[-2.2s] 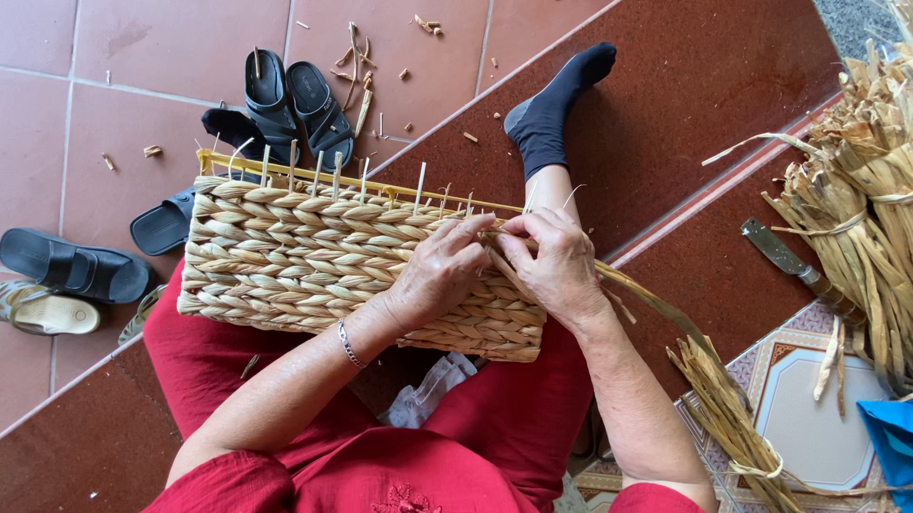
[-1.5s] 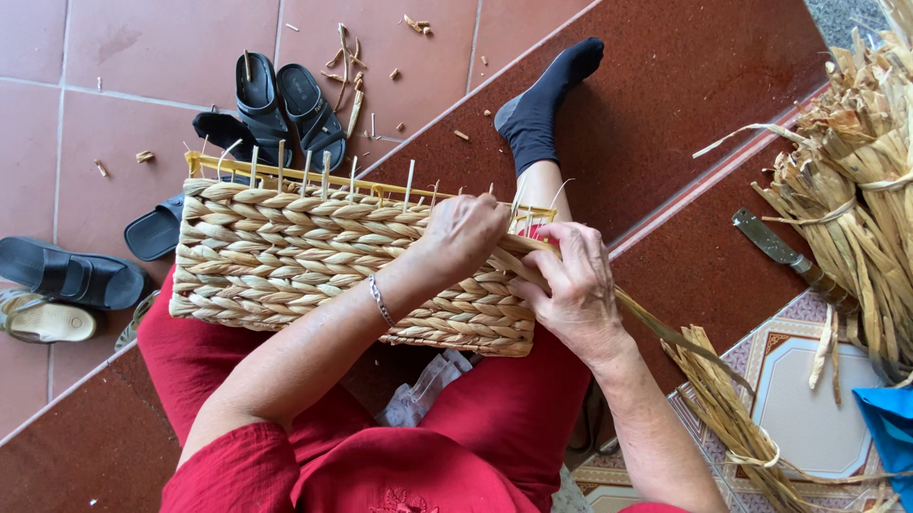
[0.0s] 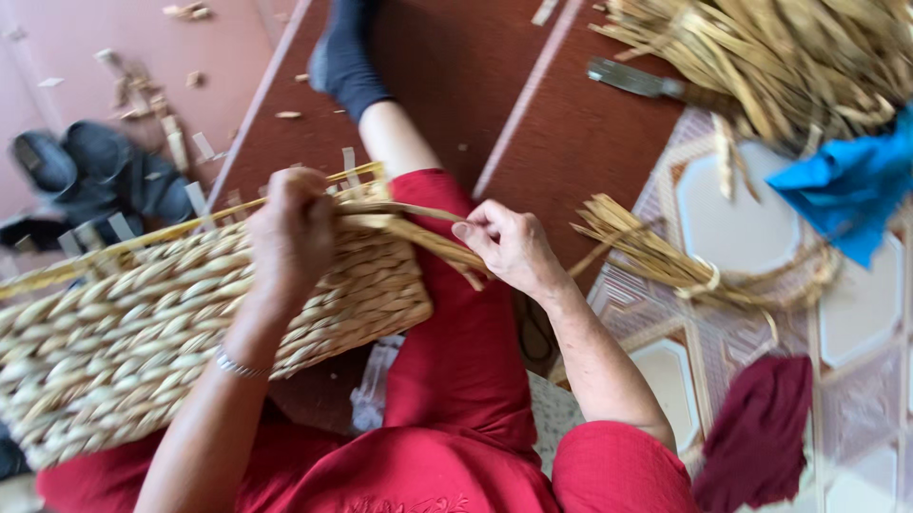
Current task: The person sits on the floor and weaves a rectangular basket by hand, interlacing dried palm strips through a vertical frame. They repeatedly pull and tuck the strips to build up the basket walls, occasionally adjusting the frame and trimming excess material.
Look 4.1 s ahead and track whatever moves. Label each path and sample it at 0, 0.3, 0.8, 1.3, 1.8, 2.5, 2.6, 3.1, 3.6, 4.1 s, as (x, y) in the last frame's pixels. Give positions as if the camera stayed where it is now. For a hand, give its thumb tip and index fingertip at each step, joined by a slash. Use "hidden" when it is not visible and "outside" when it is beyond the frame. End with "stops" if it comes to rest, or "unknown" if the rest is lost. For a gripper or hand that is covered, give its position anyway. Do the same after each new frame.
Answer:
woven rectangular basket: (207, 313) (240, 305) (209, 312) (223, 310) (230, 307) (227, 304) (223, 307) (228, 304) (234, 301) (225, 305)
dried palm strip: hidden hidden (637, 247) (517, 217) (514, 200) (536, 203) (530, 201) (492, 225) (506, 234) (525, 206)
left hand: (322, 191)/(314, 187) (310, 194)/(297, 176) (320, 209)/(312, 193) (338, 231)/(348, 221) (353, 202)/(349, 191) (363, 205)/(379, 174) (377, 220)/(382, 177) (378, 205)/(376, 190) (379, 179)/(367, 174) (382, 199)/(393, 163)
right hand: (460, 226)/(473, 228) (563, 301)/(569, 307) (571, 217)/(576, 215) (376, 204)/(386, 200) (372, 199)/(390, 184) (418, 174)/(414, 169) (398, 173)/(389, 166) (399, 164)/(406, 159) (418, 187)/(426, 186) (451, 238)/(438, 196)

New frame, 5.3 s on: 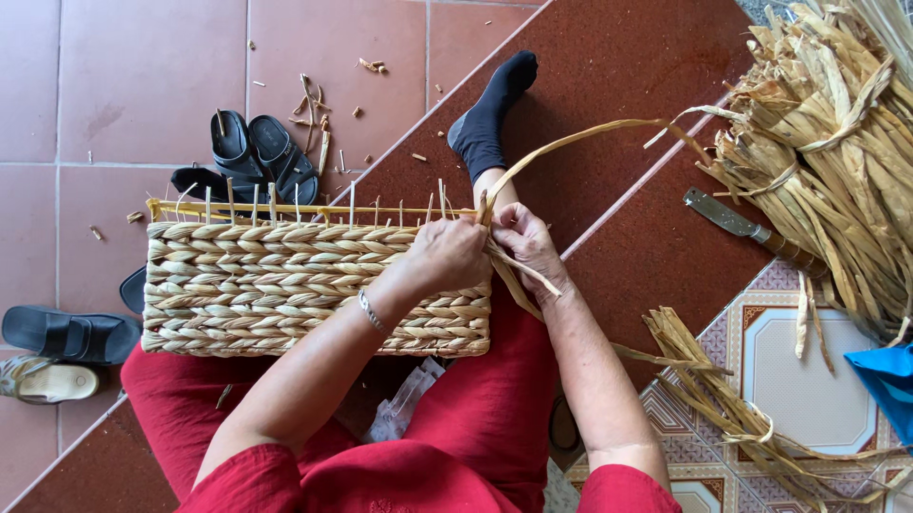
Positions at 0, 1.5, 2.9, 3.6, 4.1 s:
woven rectangular basket: (318, 282) (353, 275) (378, 267) (329, 280) (316, 283)
dried palm strip: (606, 127) (557, 216) (622, 212) (642, 238) (652, 238)
left hand: (477, 253)/(468, 251) (198, 261)/(185, 254) (205, 251)/(199, 259) (172, 263)/(143, 248) (464, 242)/(482, 186)
right hand: (489, 224)/(498, 214) (553, 210)/(541, 225) (625, 228)/(577, 238) (517, 270)/(524, 246) (530, 244)/(534, 232)

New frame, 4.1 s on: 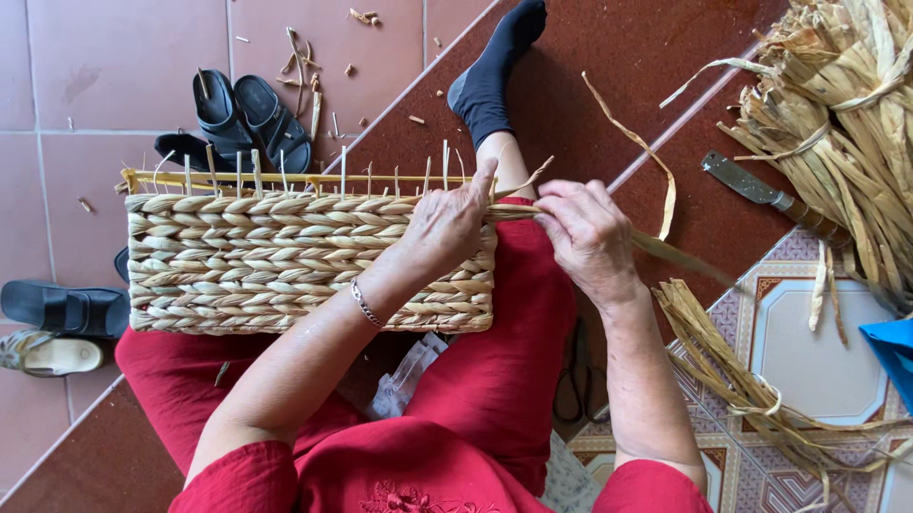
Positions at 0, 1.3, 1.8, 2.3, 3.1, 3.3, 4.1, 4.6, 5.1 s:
woven rectangular basket: (311, 256) (372, 241) (405, 289) (371, 327) (371, 331) (382, 314) (376, 308) (390, 295) (370, 308)
left hand: (466, 212)/(486, 151) (229, 171)/(181, 158) (263, 277)/(248, 272) (271, 292)/(264, 274) (324, 324)/(295, 289) (309, 302)/(301, 280) (298, 325)/(286, 312) (316, 239)/(303, 240) (321, 312)/(318, 284)
right hand: (536, 214)/(540, 201) (595, 237)/(556, 161) (538, 296)/(558, 291) (334, 295)/(312, 274) (319, 292)/(317, 280) (351, 274)/(356, 262) (319, 285)/(345, 270) (356, 302)/(366, 288) (387, 332)/(358, 327)

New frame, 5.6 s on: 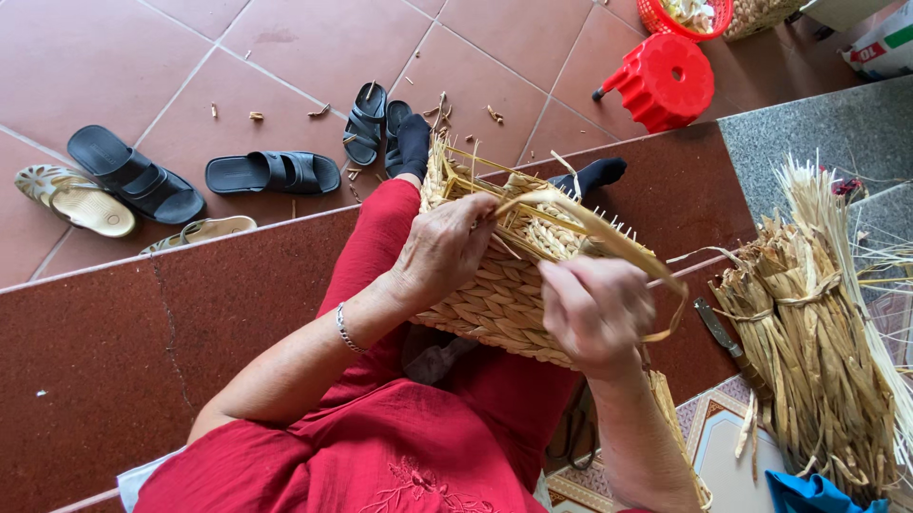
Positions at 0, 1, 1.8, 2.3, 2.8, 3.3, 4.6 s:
left hand: (490, 225)/(490, 209) (477, 259)/(470, 249) (444, 246)/(432, 203) (442, 240)/(431, 199) (446, 236)/(434, 194) (450, 229)/(439, 187) (512, 202)/(520, 184)
right hand: (540, 259)/(545, 249) (500, 218)/(480, 212) (506, 219)/(501, 220) (550, 186)/(558, 193) (628, 170)/(641, 147) (531, 219)/(515, 210) (546, 236)/(555, 221)

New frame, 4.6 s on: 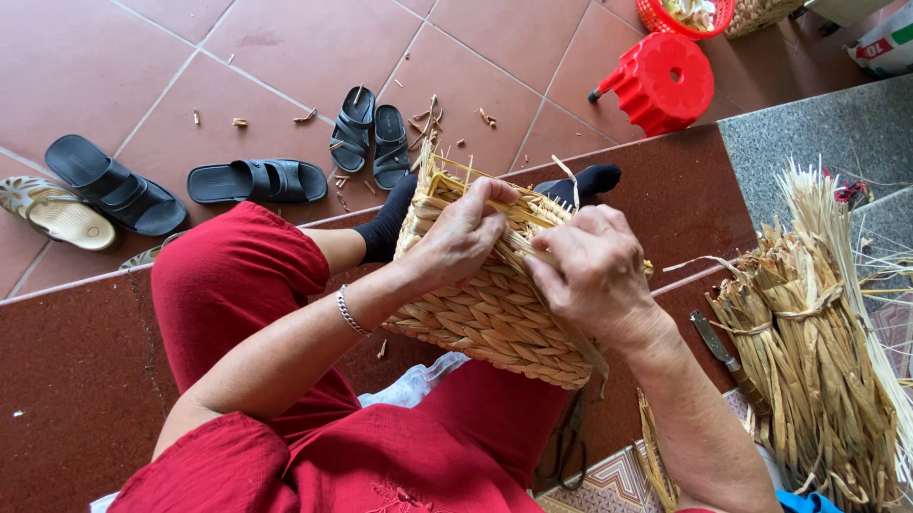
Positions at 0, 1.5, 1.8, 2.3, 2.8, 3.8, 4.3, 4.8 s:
woven rectangular basket: (506, 278) (508, 271) (532, 262) (531, 246) (528, 247) (523, 264) (519, 257) (517, 259)
left hand: (496, 218)/(506, 200) (483, 237)/(489, 189) (539, 258)/(582, 235) (539, 273)/(582, 234) (530, 286)/(577, 246) (532, 277)/(570, 243) (541, 254)/(569, 234) (560, 217)/(557, 208)
right hand: (529, 259)/(538, 245) (655, 355)/(662, 331) (596, 281)/(616, 262) (585, 276)/(595, 253) (589, 279)/(594, 255) (585, 280)/(587, 249) (583, 277)/(579, 241) (614, 337)/(618, 325)

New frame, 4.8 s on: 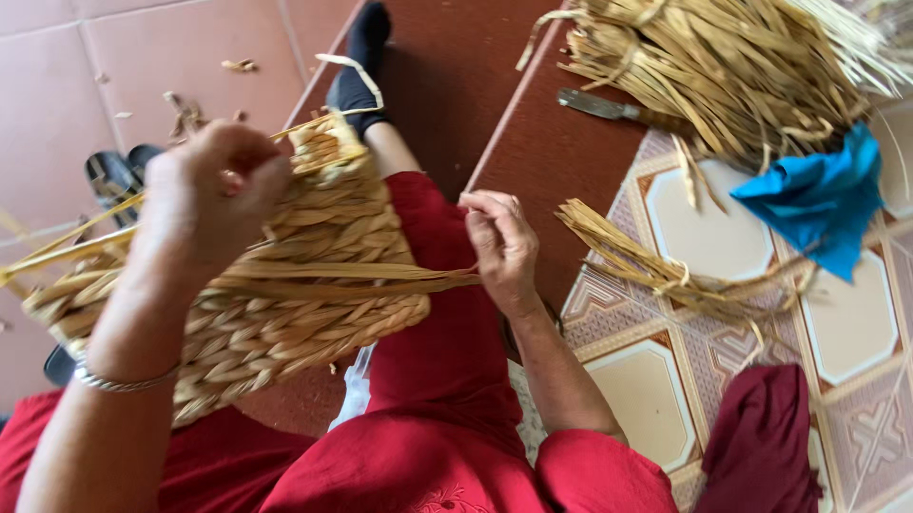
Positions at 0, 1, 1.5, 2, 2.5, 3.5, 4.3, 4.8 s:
woven rectangular basket: (242, 278) (249, 283) (249, 283) (249, 283) (256, 279) (181, 301) (217, 293) (239, 282)
dried palm strip: hidden (647, 264) (565, 240) (401, 335) (357, 290) (292, 363) (303, 353) (314, 347)
left hand: (285, 169)/(279, 159) (310, 268)/(307, 263) (456, 331)/(445, 284) (305, 313)/(307, 309) (239, 297)/(209, 273) (220, 258)/(183, 237) (224, 266)/(193, 243) (244, 248)/(208, 234)
right hand: (471, 211)/(464, 198) (593, 214)/(597, 218) (551, 254)/(557, 248) (407, 274)/(407, 261) (358, 232)/(357, 219) (227, 300)/(209, 260) (239, 216)/(257, 205) (281, 232)/(285, 217)

